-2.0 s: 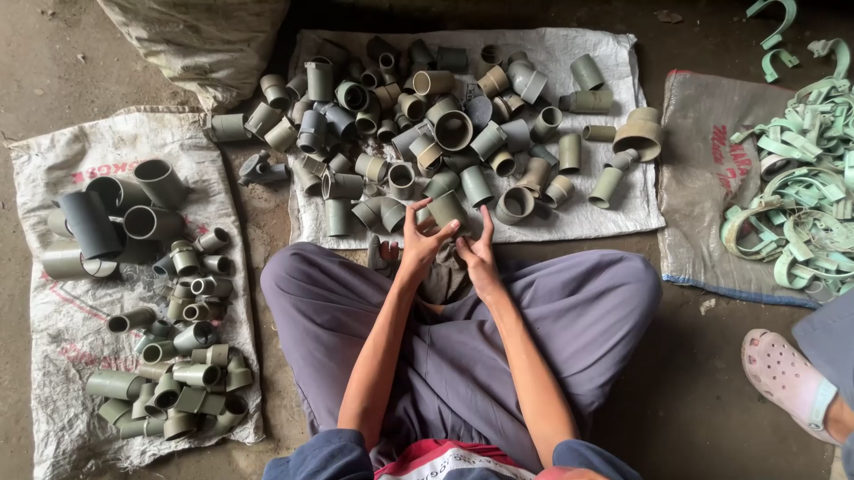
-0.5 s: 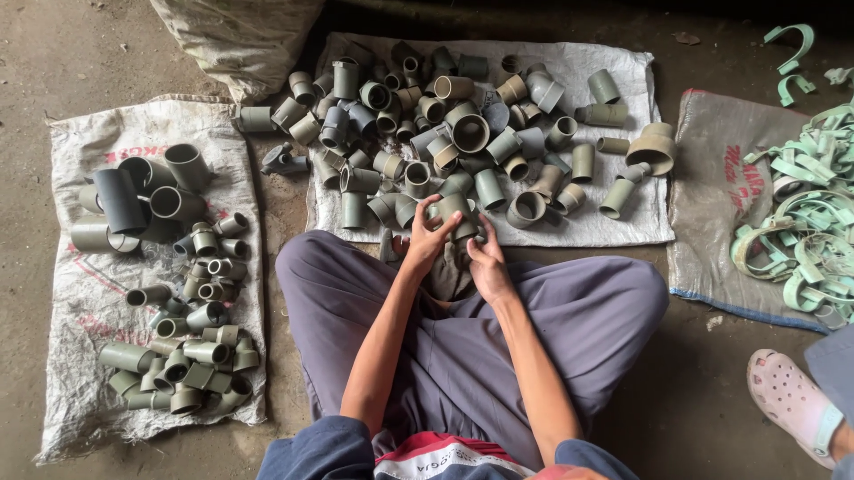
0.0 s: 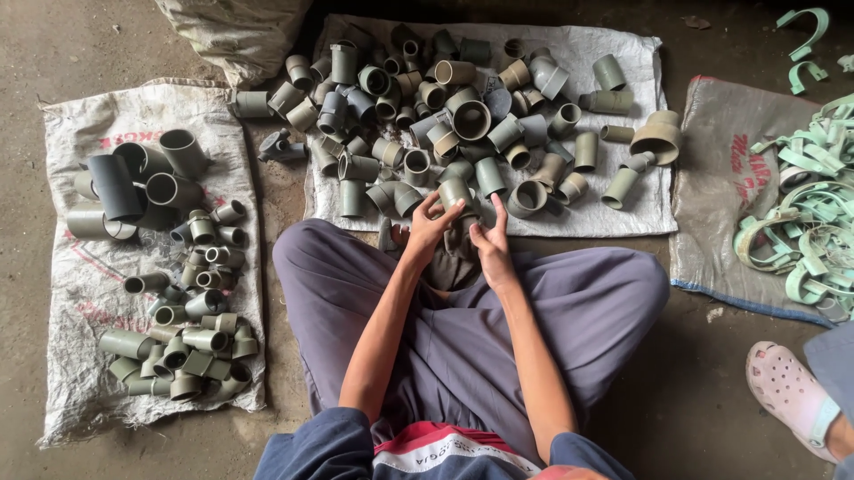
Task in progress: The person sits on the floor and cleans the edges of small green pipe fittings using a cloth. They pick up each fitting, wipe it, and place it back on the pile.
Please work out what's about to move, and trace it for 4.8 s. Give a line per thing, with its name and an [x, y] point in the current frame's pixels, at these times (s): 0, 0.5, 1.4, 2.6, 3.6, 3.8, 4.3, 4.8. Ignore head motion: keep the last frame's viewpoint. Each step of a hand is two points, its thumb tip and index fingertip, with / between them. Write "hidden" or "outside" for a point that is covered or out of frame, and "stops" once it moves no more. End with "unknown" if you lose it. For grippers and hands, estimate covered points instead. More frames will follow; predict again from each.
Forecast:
gray-brown cloth: [451, 260] [459, 250] [476, 234] [456, 251] stops
left hand: [465, 202]/[446, 187] [454, 203]/[441, 181] [453, 197]/[447, 184] [465, 205]/[433, 159] [470, 214]/[456, 172] [479, 205]/[464, 185] [469, 217]/[460, 171] [469, 208]/[443, 173]
right hand: [473, 224]/[496, 195] [492, 218]/[499, 196] [526, 212]/[541, 191] [483, 220]/[492, 197] [488, 217]/[493, 195] [484, 219]/[496, 196] [485, 224]/[485, 201] [486, 224]/[492, 214]

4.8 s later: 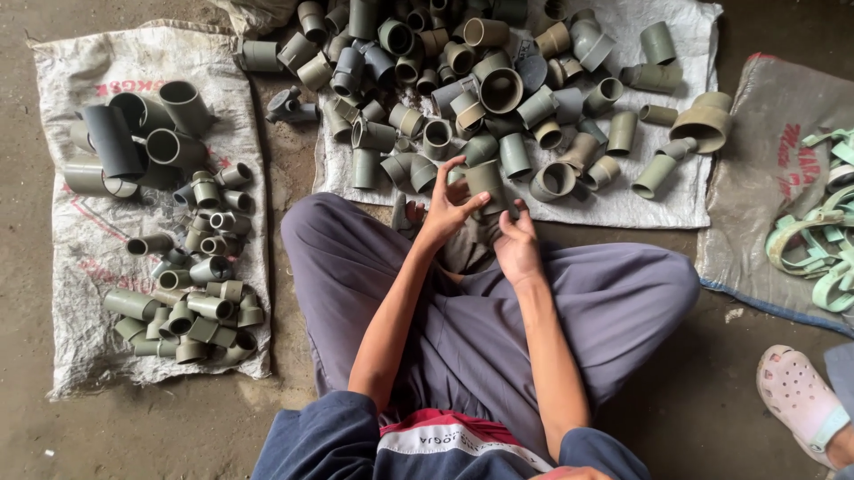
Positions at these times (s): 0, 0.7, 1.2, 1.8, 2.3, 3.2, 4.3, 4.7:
wide gray-green pipe coupling: [486, 187] [487, 182] [484, 185] [488, 188] [476, 188] [494, 195] [386, 178] [133, 186]
left hand: [493, 196]/[467, 155] [489, 190]/[474, 156] [496, 197]/[477, 159] [486, 192]/[477, 166] [471, 189]/[461, 166] [487, 199]/[484, 173] [392, 196]/[351, 158] [144, 181]/[103, 194]
right hand: [507, 212]/[515, 201] [507, 210]/[514, 199] [506, 209]/[516, 198] [507, 205]/[519, 179] [499, 212]/[506, 189] [518, 208]/[537, 180] [496, 195]/[502, 186] [491, 203]/[502, 191]

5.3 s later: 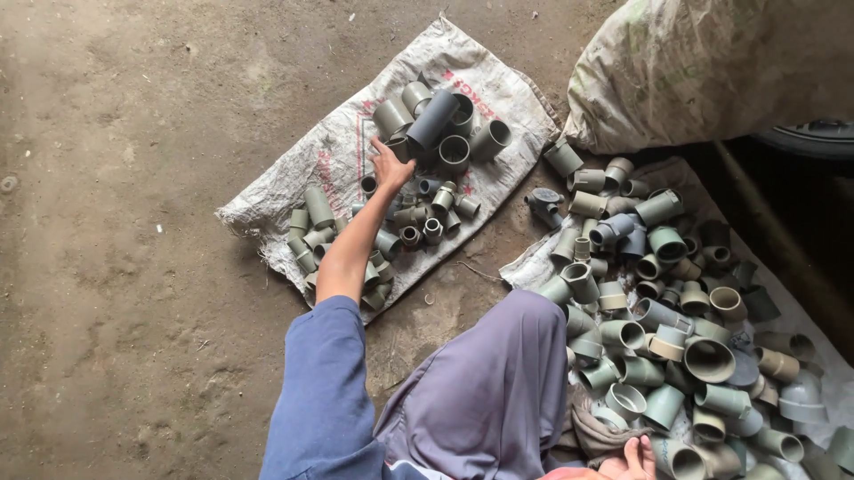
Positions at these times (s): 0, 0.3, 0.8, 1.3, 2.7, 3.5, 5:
gray-brown cloth: [598, 429] [599, 433] [596, 438] [627, 463] [625, 461] outside [629, 476]
small olive reducer fitting: [694, 299] [694, 299] [694, 299] [694, 299] [711, 294] [663, 404] [653, 424]
left hand: [415, 159]/[372, 136] [427, 159]/[425, 146] [605, 257]/[584, 272] [634, 353]/[663, 345] [738, 311]/[714, 281] [661, 423]/[678, 404] [678, 451]/[685, 441]
right hand: [632, 438]/[645, 437] [634, 446]/[651, 447] [647, 455]/[660, 447] outside/[710, 478] [703, 464]/[713, 461] [688, 465]/[699, 468] [654, 472]/[675, 476]

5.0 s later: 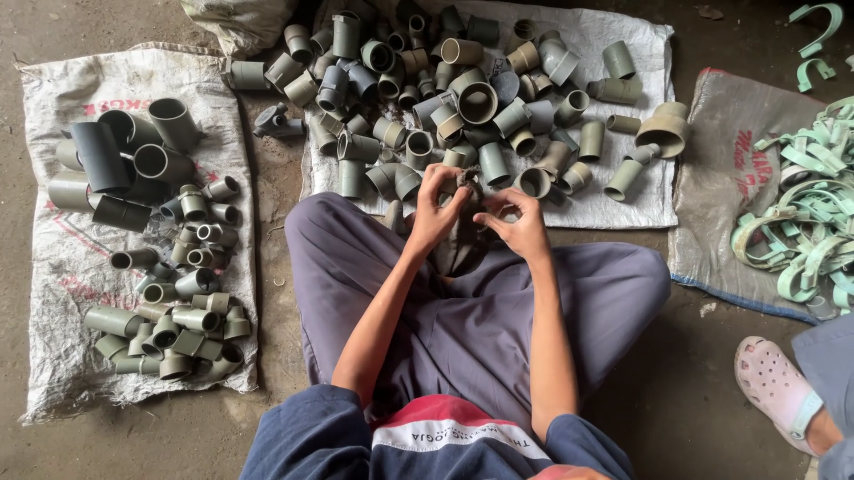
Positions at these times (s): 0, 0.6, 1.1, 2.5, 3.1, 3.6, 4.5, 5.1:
gray-brown cloth: [462, 237] [464, 202] [477, 223] [469, 237] [475, 237] [475, 229] [480, 227] [475, 236]
small olive reducer fitting: [458, 187] [464, 115] [463, 169] [473, 182] [477, 180] [467, 178] [467, 164] [474, 180]
left hand: [467, 186]/[463, 175] [483, 140]/[475, 126] [462, 174]/[452, 148] [466, 186]/[471, 175] [477, 194]/[474, 171] [456, 181]/[463, 164] [461, 177]/[455, 157] [455, 185]/[469, 175]
right hand: [471, 216]/[485, 203] [523, 178]/[522, 172] [516, 188]/[525, 164] [486, 180]/[491, 191] [486, 178]/[495, 181] [495, 178]/[501, 182] [508, 180]/[511, 176] [490, 181]/[492, 178]

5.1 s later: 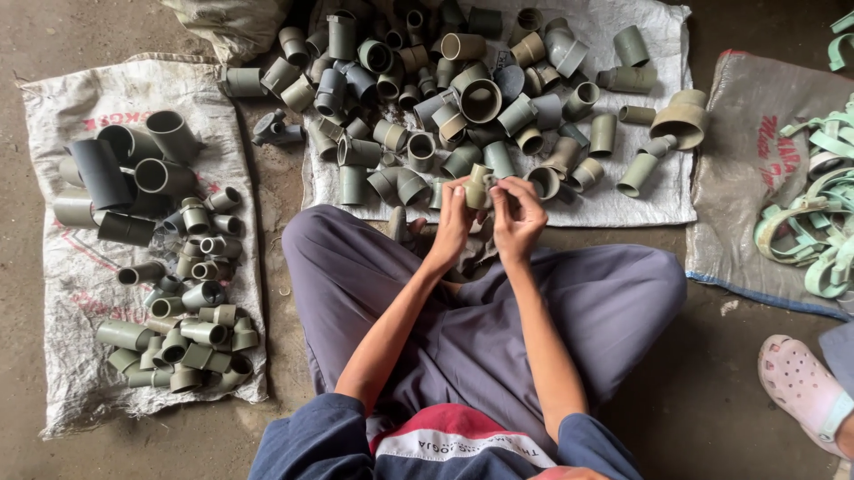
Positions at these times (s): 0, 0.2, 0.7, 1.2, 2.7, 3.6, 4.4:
gray-brown cloth: [479, 244] [479, 245] [471, 241] [472, 241] [478, 240] [500, 218] [526, 199]
small olive reducer fitting: [476, 187] [479, 189] [471, 178] [475, 181] [483, 184] [461, 178] [471, 179]
right hand: [493, 186]/[496, 183] [501, 183]/[503, 182] [487, 187]/[491, 183] [493, 189]/[496, 185] [505, 187]/[506, 180] [538, 168]/[554, 160] [472, 198]/[488, 173]

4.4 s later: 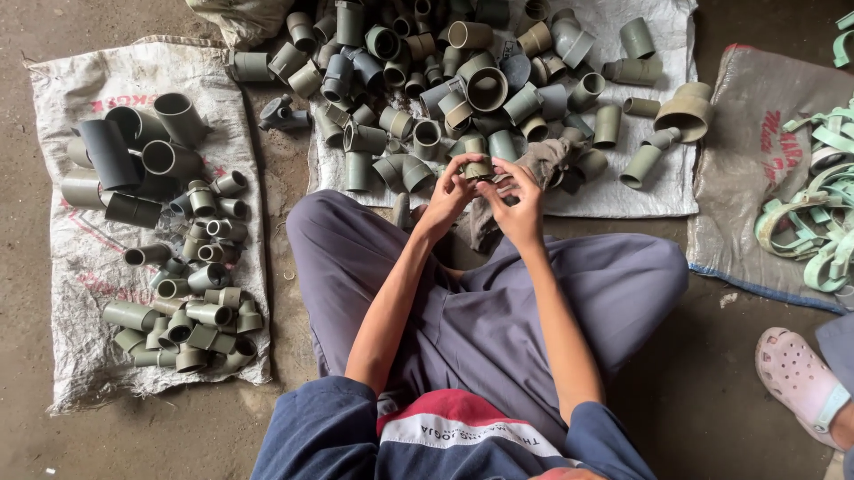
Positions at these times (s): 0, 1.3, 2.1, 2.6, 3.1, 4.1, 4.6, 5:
gray-brown cloth: [531, 177] [531, 177] [531, 177] [531, 177] [531, 177] [543, 163] [522, 189] [509, 176]
small olive reducer fitting: [476, 163] [497, 172] [517, 173] [520, 173] [449, 168] [467, 161] [489, 172] [469, 159]
left hand: [456, 178]/[478, 158] [499, 190]/[486, 150] [461, 185]/[463, 186] [471, 201]/[446, 176] [455, 162]/[433, 149] [482, 165]/[466, 150] [494, 176]/[496, 161] [472, 161]/[472, 146]
right hand: [477, 181]/[493, 157] [494, 186]/[510, 154] [519, 178]/[527, 155] [522, 173]/[537, 153] [484, 220]/[475, 217] [540, 132]/[545, 123] [509, 171]/[513, 158] [540, 152]/[536, 159]

